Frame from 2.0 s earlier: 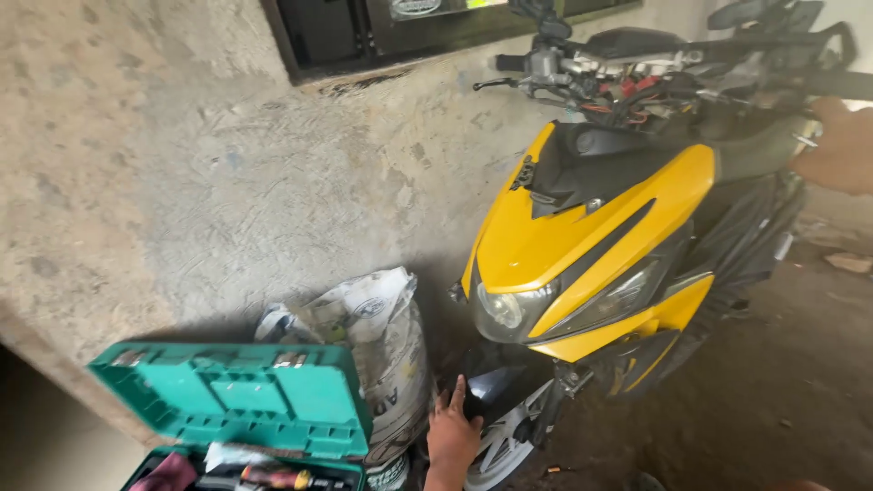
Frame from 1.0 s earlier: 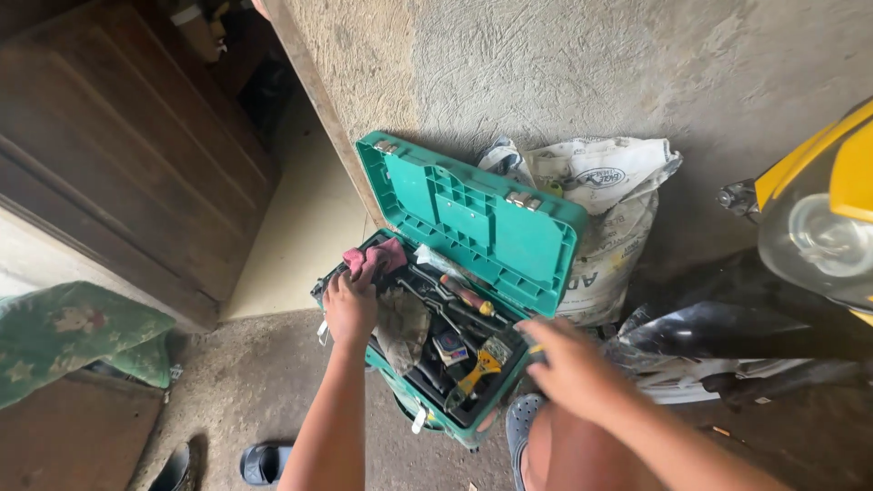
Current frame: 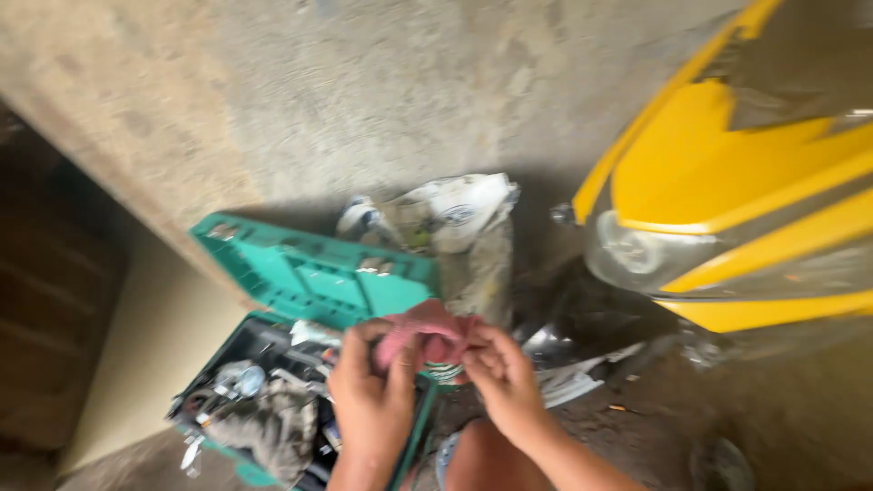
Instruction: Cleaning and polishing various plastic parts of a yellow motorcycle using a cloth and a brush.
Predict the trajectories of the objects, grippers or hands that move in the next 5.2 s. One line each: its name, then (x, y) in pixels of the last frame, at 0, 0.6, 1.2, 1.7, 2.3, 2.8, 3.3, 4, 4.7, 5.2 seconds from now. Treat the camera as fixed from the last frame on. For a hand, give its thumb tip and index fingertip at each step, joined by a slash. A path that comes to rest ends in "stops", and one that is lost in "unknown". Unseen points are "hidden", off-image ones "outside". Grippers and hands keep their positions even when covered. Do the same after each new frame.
pink cloth: (426, 331) outside outside outside outside (822, 154) (786, 208) (868, 186) (822, 192) (706, 148)
left hand: (404, 341)/(390, 331) (800, 355)/(794, 336) (839, 278)/(846, 263) outside/(864, 160) outside (827, 198)/(784, 195) (826, 249)/(782, 250) (869, 221)/(827, 190) (810, 235)/(784, 210) (695, 180)/(678, 183)
right hand: (467, 355)/(462, 336) outside outside outside unknown

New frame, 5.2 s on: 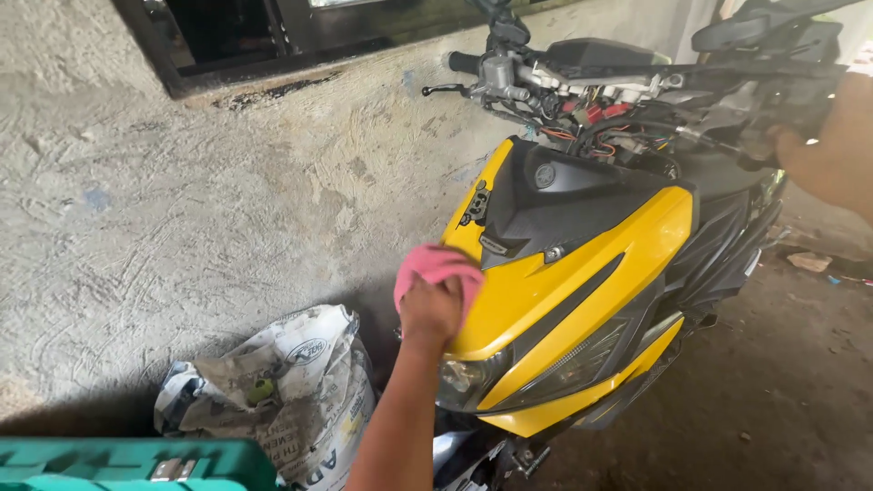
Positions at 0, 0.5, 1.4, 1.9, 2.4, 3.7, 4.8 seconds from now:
pink cloth: (436, 273) (447, 267) (449, 211) (459, 196) (462, 216) (491, 181) (531, 232)
left hand: (457, 288)/(453, 288) (485, 285)/(478, 261) (468, 225)/(473, 221) (469, 203)/(477, 199) (476, 209)/(474, 217) (541, 173)/(512, 193) (584, 258)/(553, 267)

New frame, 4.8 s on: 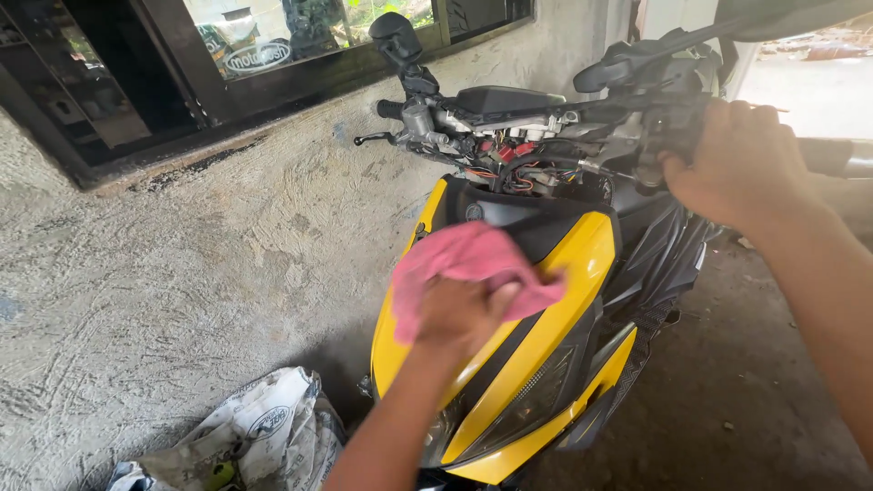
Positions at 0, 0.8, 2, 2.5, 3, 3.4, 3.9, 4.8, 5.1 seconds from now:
pink cloth: (467, 266) (515, 244) (447, 244) (440, 191) (405, 251) (431, 199) (415, 236) (414, 231) (421, 195)
left hand: (520, 288)/(495, 298) (566, 263)/(542, 268) (453, 249)/(434, 243) (445, 189)/(451, 197) (413, 242)/(415, 266) (430, 194)/(423, 197) (411, 232)/(405, 233) (431, 240)/(427, 253) (438, 194)/(441, 205)
right hand: (668, 159)/(721, 125) (671, 166)/(724, 123) (675, 163)/(732, 144) (676, 169)/(718, 156) (710, 151)/(722, 143) (706, 156)/(695, 152) (683, 153)/(672, 152) (654, 166)/(671, 151) (652, 164)/(690, 150)

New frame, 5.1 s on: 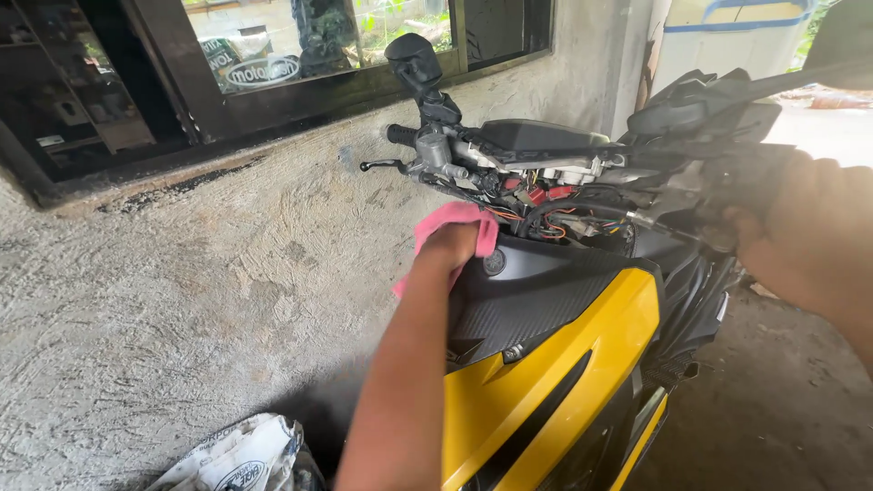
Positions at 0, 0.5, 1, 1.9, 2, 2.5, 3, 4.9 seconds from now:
pink cloth: (453, 229) (491, 259) (594, 290) (620, 325) (622, 296) (516, 438) (429, 372) hidden
left hand: (473, 230)/(473, 241) (536, 264)/(520, 269) (671, 315)/(644, 272) (669, 368)/(665, 337) (654, 351)/(648, 335) (542, 474)/(533, 435) (445, 386)/(439, 375) unknown
right hand: (734, 215)/(787, 204) (745, 218)/(806, 198) (740, 215)/(801, 186) (738, 221)/(796, 182) (746, 216)/(805, 178) (749, 217)/(809, 183) (762, 215)/(825, 176) outside

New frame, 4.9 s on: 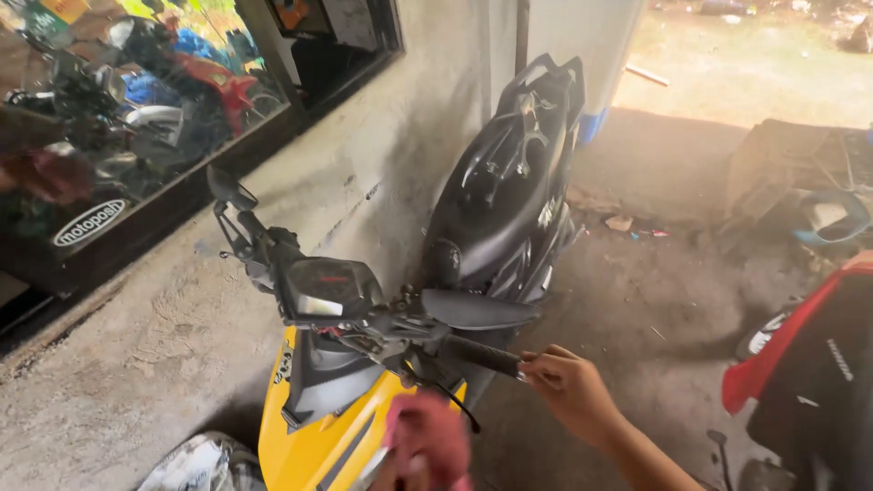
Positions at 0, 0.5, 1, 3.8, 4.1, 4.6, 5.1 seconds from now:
pink cloth: hidden (503, 336) (509, 347) outside outside outside hidden
glossy black plastic handlebar cover: (518, 143) (518, 143) (518, 143) outside hidden outside outside
right hand: (528, 375)/(520, 369) (540, 389)/(532, 386) (546, 212)/(540, 220) (57, 264)/(69, 269) (9, 466)/(32, 460) outside outside

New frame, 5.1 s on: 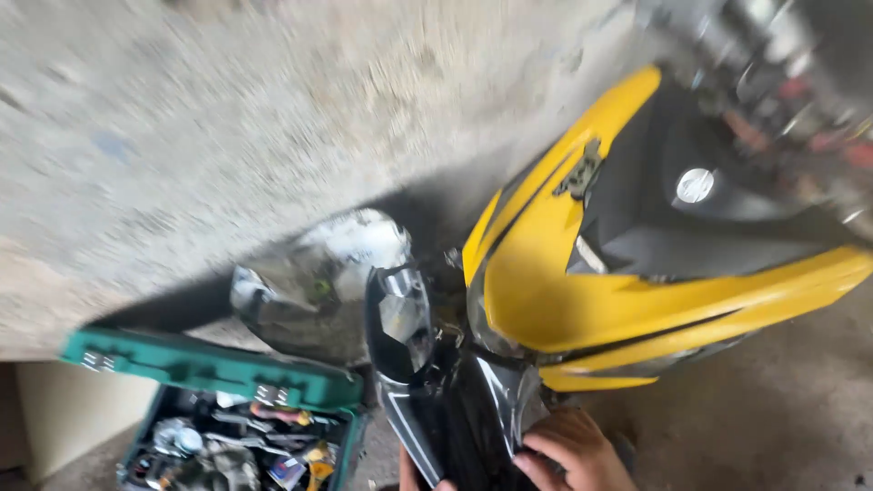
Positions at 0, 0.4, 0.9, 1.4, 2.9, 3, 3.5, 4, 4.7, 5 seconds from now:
pink cloth: hidden hidden hidden hidden (615, 490) outside outside outside outside outside
glossy black plastic handlebar cover: (450, 402) (467, 445) outside (519, 465) (491, 462) (492, 468) (474, 451) (477, 464) (498, 466) (474, 452)
left hand: (437, 456)/(419, 389) outside/(427, 428) outside/(518, 466) outside/(499, 475) (445, 485)/(468, 449) (450, 488)/(472, 455) (440, 474)/(473, 441) (451, 483)/(484, 455) (473, 480)/(499, 458) (445, 473)/(472, 446)
right hand: (522, 451)/(531, 434) outside/(544, 488) (587, 480)/(574, 472) (546, 487)/(530, 454) outside outside outside outside/(505, 482) outside/(522, 475) outside

